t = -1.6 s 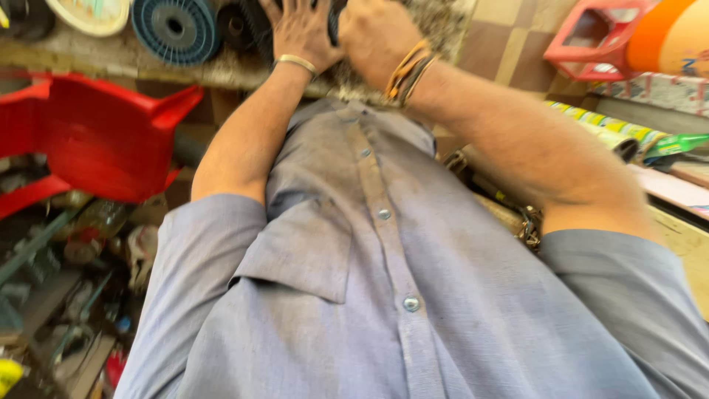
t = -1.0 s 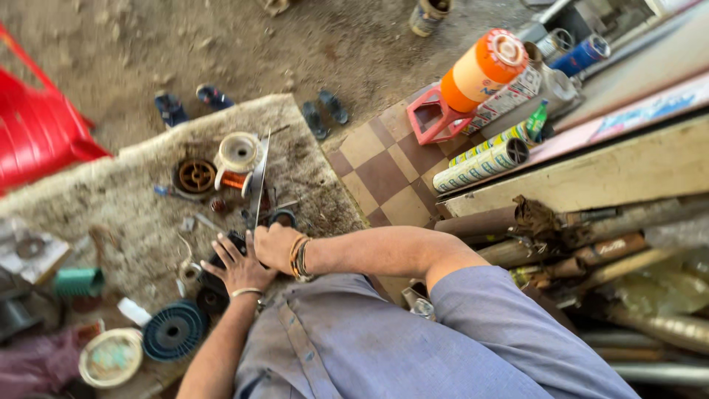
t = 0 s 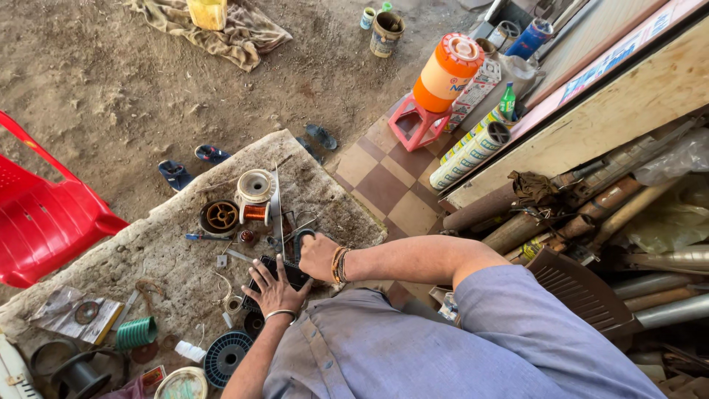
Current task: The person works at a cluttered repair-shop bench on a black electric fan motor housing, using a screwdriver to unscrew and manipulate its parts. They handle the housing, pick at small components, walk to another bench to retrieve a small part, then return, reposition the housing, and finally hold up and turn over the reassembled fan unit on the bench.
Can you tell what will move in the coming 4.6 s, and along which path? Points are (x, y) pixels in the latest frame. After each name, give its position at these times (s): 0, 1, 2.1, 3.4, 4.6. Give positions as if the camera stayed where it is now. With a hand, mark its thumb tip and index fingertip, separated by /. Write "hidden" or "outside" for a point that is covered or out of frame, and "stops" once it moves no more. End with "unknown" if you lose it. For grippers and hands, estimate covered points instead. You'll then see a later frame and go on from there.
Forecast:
black fan motor housing: (271, 282) (265, 297) (266, 297) (262, 298) (259, 298)
green and yellow screwdriver: hidden hidden (285, 299) (268, 311) (268, 305)
left hand: (313, 282)/(276, 254) (303, 298)/(267, 266) (303, 299)/(267, 270) (301, 302)/(265, 272) (298, 305)/(263, 274)
right hand: (312, 266)/(314, 262) (299, 275)/(302, 272) (303, 277)/(306, 274) (292, 280)/(292, 276) (295, 277)/(300, 273)

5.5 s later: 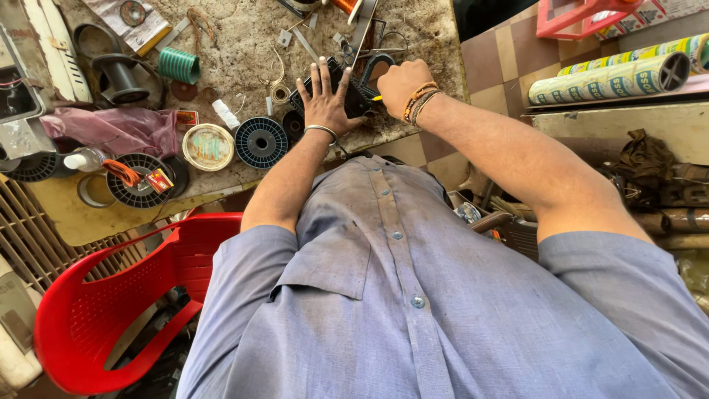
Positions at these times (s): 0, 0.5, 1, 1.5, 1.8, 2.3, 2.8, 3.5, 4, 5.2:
black fan motor housing: (330, 91) (329, 100) (328, 96) (331, 89) (331, 87) (378, 92) (394, 108) (370, 92) stops
green and yellow screwdriver: (379, 98) (440, 72) (444, 75) stops
small dark round motor part: hidden hidden hidden hidden hidden hidden hidden (331, 60) (346, 24) (361, 122)
left hand: (366, 122)/(348, 65) (336, 149)/(306, 97) (335, 139)/(314, 73) (332, 126)/(298, 74) (332, 117)/(291, 78) (382, 142)/(347, 91) (393, 154)/(393, 98) (375, 124)/(382, 89) (361, 135)/(353, 104) (310, 257)/(306, 262)
right hand: (392, 98)/(397, 94) (435, 85)/(444, 81) (406, 127)/(420, 108) (401, 123)/(405, 107) (375, 122)/(373, 119) (410, 84)/(376, 108) (412, 106)/(391, 121) (331, 64)/(320, 61) (334, 34)/(335, 28) (353, 130)/(344, 126)

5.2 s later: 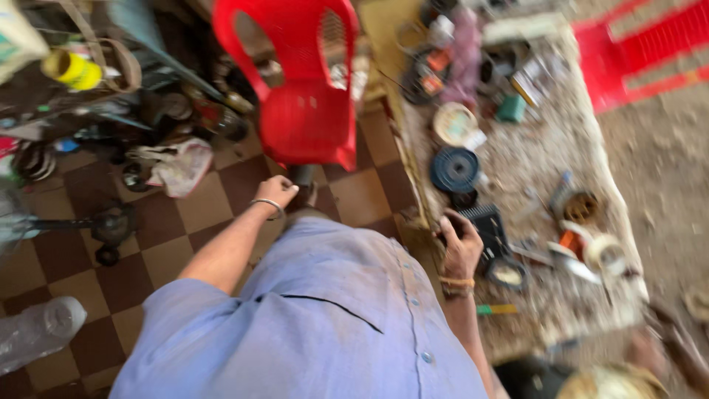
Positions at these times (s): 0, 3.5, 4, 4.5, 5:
small dark round motor part: (452, 228) hidden hidden (193, 112) (105, 116)

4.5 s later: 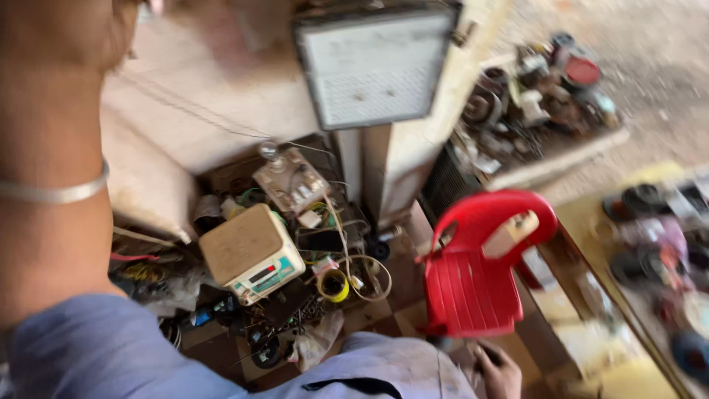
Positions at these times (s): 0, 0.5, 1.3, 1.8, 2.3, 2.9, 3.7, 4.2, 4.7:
small dark round motor part: (490, 356) outside outside outside outside outside outside outside outside
tiny metal bushing: hidden (515, 372) outside outside outside outside outside outside outside
right hand: (478, 348)/(480, 342) outside/(535, 398) outside outside outside outside outside outside outside

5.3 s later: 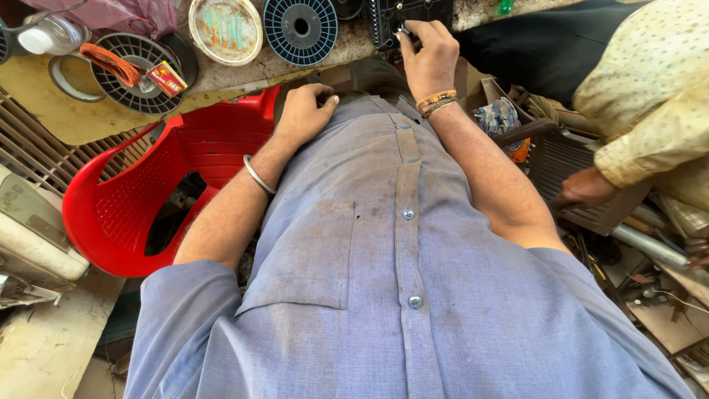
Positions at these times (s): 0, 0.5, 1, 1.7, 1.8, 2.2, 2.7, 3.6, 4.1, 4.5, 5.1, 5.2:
right hand: (401, 35)/(408, 22) (402, 44)/(405, 31) (404, 40)/(407, 29) (406, 45)/(403, 27) (407, 45)/(405, 28) (410, 45)/(409, 29) (405, 44)/(406, 29) (405, 30)/(410, 24) (403, 33)/(406, 28) (405, 38)/(409, 33) stops

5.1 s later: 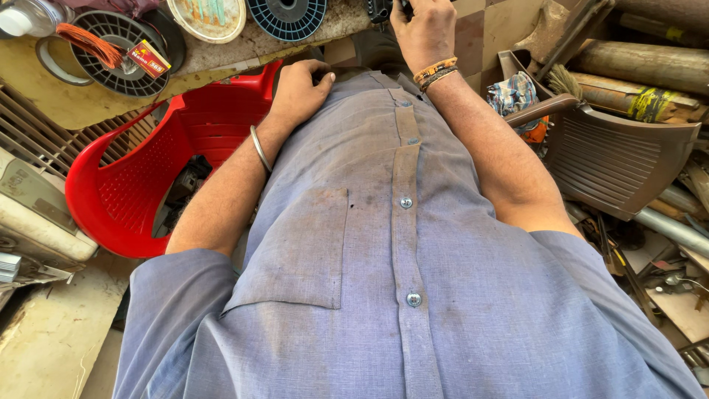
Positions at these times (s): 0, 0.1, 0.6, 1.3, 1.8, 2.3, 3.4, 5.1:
left hand: (332, 76)/(330, 71) (332, 76)/(330, 71) (332, 75)/(329, 69) (331, 81)/(328, 77) (331, 79)/(327, 76) (324, 80)/(321, 76) (321, 79)/(318, 75) (315, 78)/(311, 73)
right hand: outside/(402, 2) (394, 0)/(402, 2) outside/(405, 9) (419, 8)/(421, 18) (398, 12)/(410, 16) (392, 10)/(402, 15) unknown

